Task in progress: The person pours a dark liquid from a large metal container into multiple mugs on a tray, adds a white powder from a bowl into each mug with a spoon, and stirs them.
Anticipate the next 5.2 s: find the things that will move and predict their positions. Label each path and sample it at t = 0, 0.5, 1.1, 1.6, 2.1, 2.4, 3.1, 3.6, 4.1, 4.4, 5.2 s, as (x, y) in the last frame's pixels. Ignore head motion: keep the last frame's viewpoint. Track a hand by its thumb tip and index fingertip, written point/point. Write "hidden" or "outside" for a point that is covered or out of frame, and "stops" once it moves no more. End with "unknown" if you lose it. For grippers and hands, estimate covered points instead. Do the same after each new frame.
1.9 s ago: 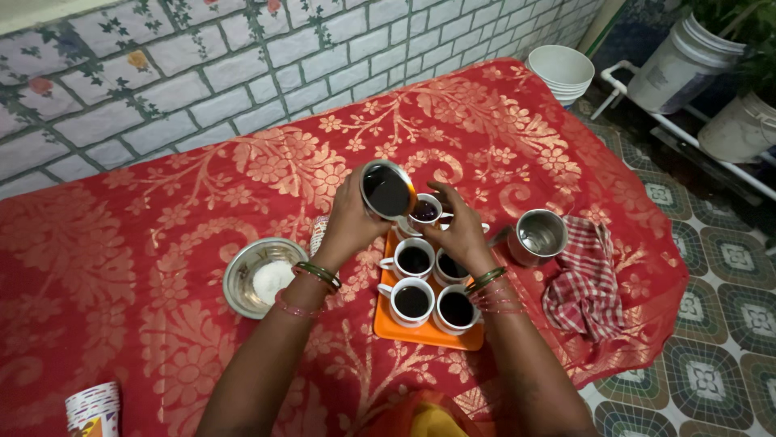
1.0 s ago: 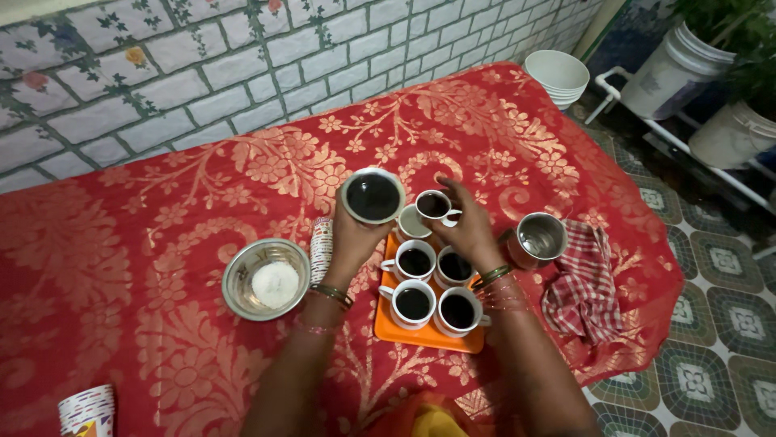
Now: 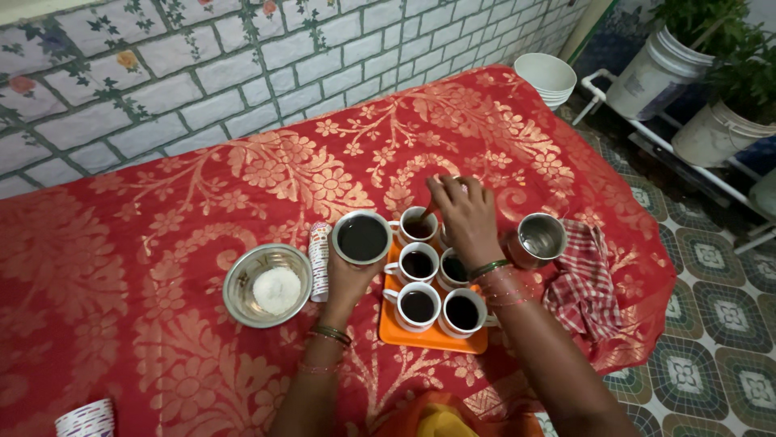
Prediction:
large steel tumbler: (361, 239) (358, 240) (382, 199) (386, 198) (389, 197) (390, 197) (379, 193) (367, 203) (366, 207) (370, 208) (418, 202)
small white paper cup: (451, 188) (436, 206) (425, 218) (426, 220) (424, 221) (425, 221) (431, 204) (448, 198) (455, 184) (431, 212) (450, 221)
left hand: (387, 254)/(352, 224) (382, 254)/(349, 224) (401, 221)/(365, 172) (399, 221)/(372, 173) (395, 220)/(373, 169) (396, 222)/(374, 171) (402, 216)/(367, 171) (389, 222)/(352, 182) (386, 227)/(352, 187) (390, 229)/(355, 187) (416, 231)/(403, 174)
right hand: (447, 206)/(431, 177) (436, 219)/(438, 185) (419, 234)/(432, 196) (419, 235)/(431, 198) (415, 236)/(427, 199) (415, 236)/(427, 200) (421, 219)/(436, 184) (447, 214)/(450, 177) (450, 198)/(438, 177) (442, 220)/(426, 196) (441, 238)/(454, 197)

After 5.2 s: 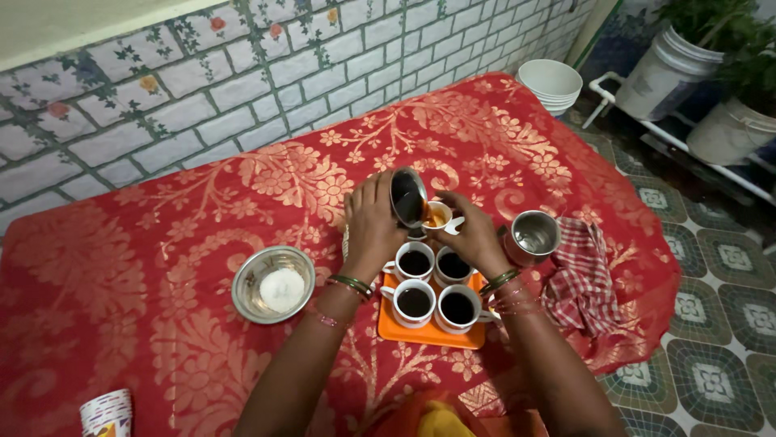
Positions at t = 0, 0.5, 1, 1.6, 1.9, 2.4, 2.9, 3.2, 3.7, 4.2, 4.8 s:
large steel tumbler: (405, 198) (420, 193) (420, 180) (416, 183) (414, 185) (413, 188) (414, 188) (418, 182) (435, 183) (435, 182) (429, 177)
small white paper cup: (438, 216) (451, 214) (458, 201) (490, 185) (495, 191) (500, 186) (502, 177) (491, 182) (465, 207) stops
left hand: (405, 227)/(389, 171) (419, 222)/(405, 167) (429, 207)/(404, 153) (432, 207)/(402, 160) (430, 212)/(401, 166) (429, 214)/(397, 165) (430, 213)/(398, 165) (429, 209)/(402, 158) (439, 209)/(422, 152) (424, 211)/(420, 151) (430, 209)/(413, 149)
right hand: (430, 233)/(440, 193) (444, 231)/(455, 191) (449, 219)/(460, 178) (484, 202)/(496, 162) (494, 204)/(502, 170) (503, 201)/(500, 166) (498, 197)/(481, 174) (482, 198)/(497, 165) (460, 227)/(468, 177) stops

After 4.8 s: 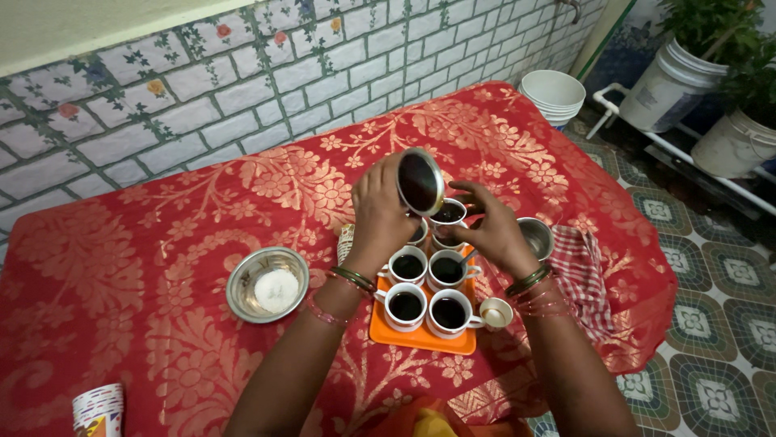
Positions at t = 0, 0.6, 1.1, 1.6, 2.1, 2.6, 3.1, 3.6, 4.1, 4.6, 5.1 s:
large steel tumbler: (417, 183) (323, 187) (299, 205) (299, 214) (298, 224) stops
small white paper cup: (449, 214) (487, 191) (496, 190) (483, 192) (429, 253) (344, 317) (329, 310) (318, 323) stops
long steel spoon: (470, 256) (470, 256) (470, 256) (470, 256) (470, 256) (470, 256) (478, 260) (472, 267) (498, 265) (496, 273) (502, 271)
steel bowl of white powder: (268, 284) (268, 284) (268, 284) (268, 284) (268, 284) (268, 284) (268, 284) (268, 284) (268, 284) (263, 291) (334, 287)
left hand: (418, 215)/(401, 155) (349, 201)/(300, 174) (326, 211)/(283, 198) (325, 216)/(278, 208) (333, 258)/(288, 244) (358, 334)/(343, 312) (332, 331)/(311, 310) (330, 359)/(310, 330) (299, 308)/(300, 303) (232, 313)/(229, 300) (293, 316)/(280, 288)
right hand: (441, 234)/(452, 185) (479, 203)/(494, 163) (505, 201)/(491, 164) (472, 211)/(459, 191) (408, 273)/(428, 233) (383, 349)/(391, 306) (466, 268)/(473, 264) (473, 272)/(470, 257) (523, 269)/(523, 260) (518, 282)/(513, 274) (523, 284)/(531, 280)

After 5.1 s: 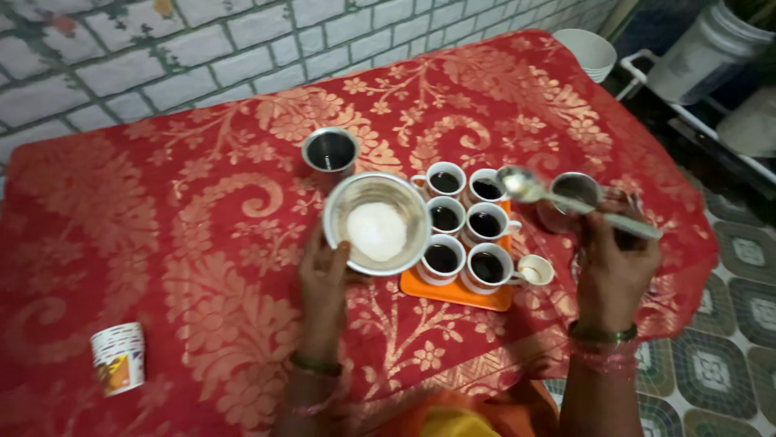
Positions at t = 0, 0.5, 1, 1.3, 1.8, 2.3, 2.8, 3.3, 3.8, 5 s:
long steel spoon: (572, 204) (455, 243) (451, 238) (485, 214) (463, 172) (457, 173) (509, 175) (468, 234) (446, 242) (511, 192)
steel bowl of white powder: (377, 223) (395, 253) (395, 254) (390, 250) (384, 251) (386, 249) (386, 248) (397, 254) (401, 256) (388, 247)
left hand: (344, 243)/(329, 216) (362, 267)/(353, 237) (362, 265)/(354, 234) (356, 261)/(343, 234) (348, 258)/(339, 232) (351, 258)/(341, 234) (351, 259)/(339, 232) (361, 259)/(352, 234) (366, 262)/(358, 235) (351, 258)/(340, 232)
right hand: (595, 217)/(604, 213) (472, 246)/(478, 238) (471, 241)/(472, 231) (502, 213)/(502, 207) (472, 178)/(470, 170) (464, 181)/(461, 171) (523, 174)/(527, 169) (488, 238)/(490, 225) (466, 243)/(462, 233) (516, 196)/(524, 190)

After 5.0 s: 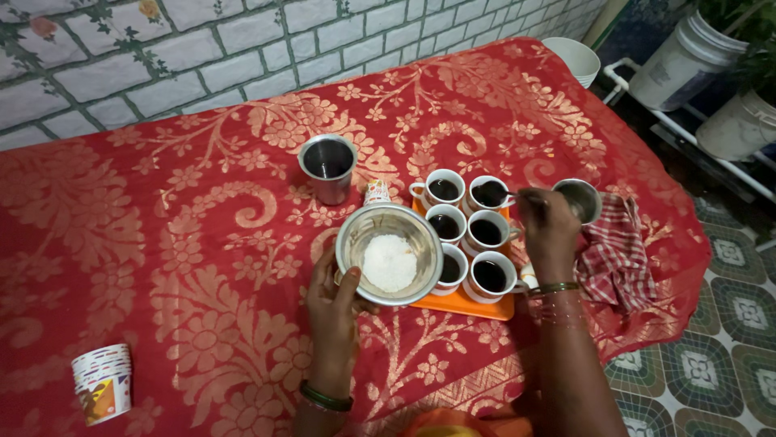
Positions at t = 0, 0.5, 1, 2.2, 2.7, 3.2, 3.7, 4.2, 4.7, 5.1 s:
long steel spoon: (515, 195) (546, 192) (475, 242) (494, 225) (475, 228) (498, 226) (456, 253) (486, 236) (534, 228) (518, 230)
steel bowl of white powder: (389, 254) (390, 254) (406, 265) (378, 252) (379, 253) (385, 255) (400, 264) (400, 264) (391, 259) (390, 259)
left hand: (354, 267)/(341, 240) (355, 266)/(344, 241) (372, 273)/(361, 247) (347, 267)/(334, 241) (346, 267)/(333, 242) (351, 269)/(337, 240) (368, 273)/(357, 247) (366, 271)/(356, 246) (358, 268)/(347, 244) (357, 268)/(346, 244)
right hand: (520, 199)/(528, 193) (557, 195)/(563, 188) (497, 244)/(497, 233) (512, 229)/(513, 227) (485, 244)/(484, 232) (517, 232)/(517, 224) (478, 252)/(471, 246) (512, 232)/(506, 225) (543, 229)/(549, 222) (528, 238)/(531, 229)

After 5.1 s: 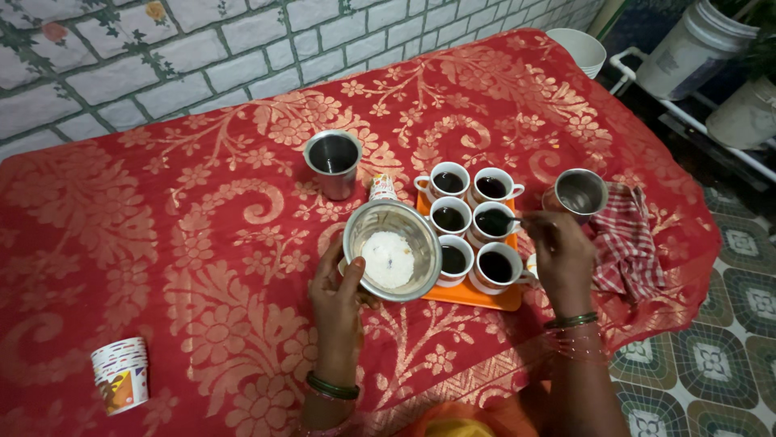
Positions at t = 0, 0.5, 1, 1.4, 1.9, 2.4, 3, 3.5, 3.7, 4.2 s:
long steel spoon: (519, 218) (519, 220) (460, 243) (462, 241) (502, 233) (478, 246) (485, 241) (469, 248) (477, 242) (559, 229)
steel bowl of white powder: (392, 250) (404, 255) (412, 261) (407, 258) (372, 242) (373, 242) (415, 263) (417, 265) (416, 264) (405, 255)
left hand: (360, 259)/(348, 236) (369, 262)/(360, 238) (381, 266)/(372, 238) (378, 264)/(367, 236) (338, 251)/(329, 231) (339, 253)/(328, 232) (379, 263)/(372, 237) (383, 264)/(378, 239) (382, 264)/(375, 238) (370, 258)/(361, 235)
right hand: (529, 227)/(532, 217) (546, 225)/(547, 212) (479, 242)/(475, 234) (487, 238)/(482, 231) (521, 234)/(520, 223) (490, 247)/(490, 238) (506, 240)/(505, 229) (487, 238)/(480, 236) (503, 232)/(498, 227) (588, 225)/(582, 220)

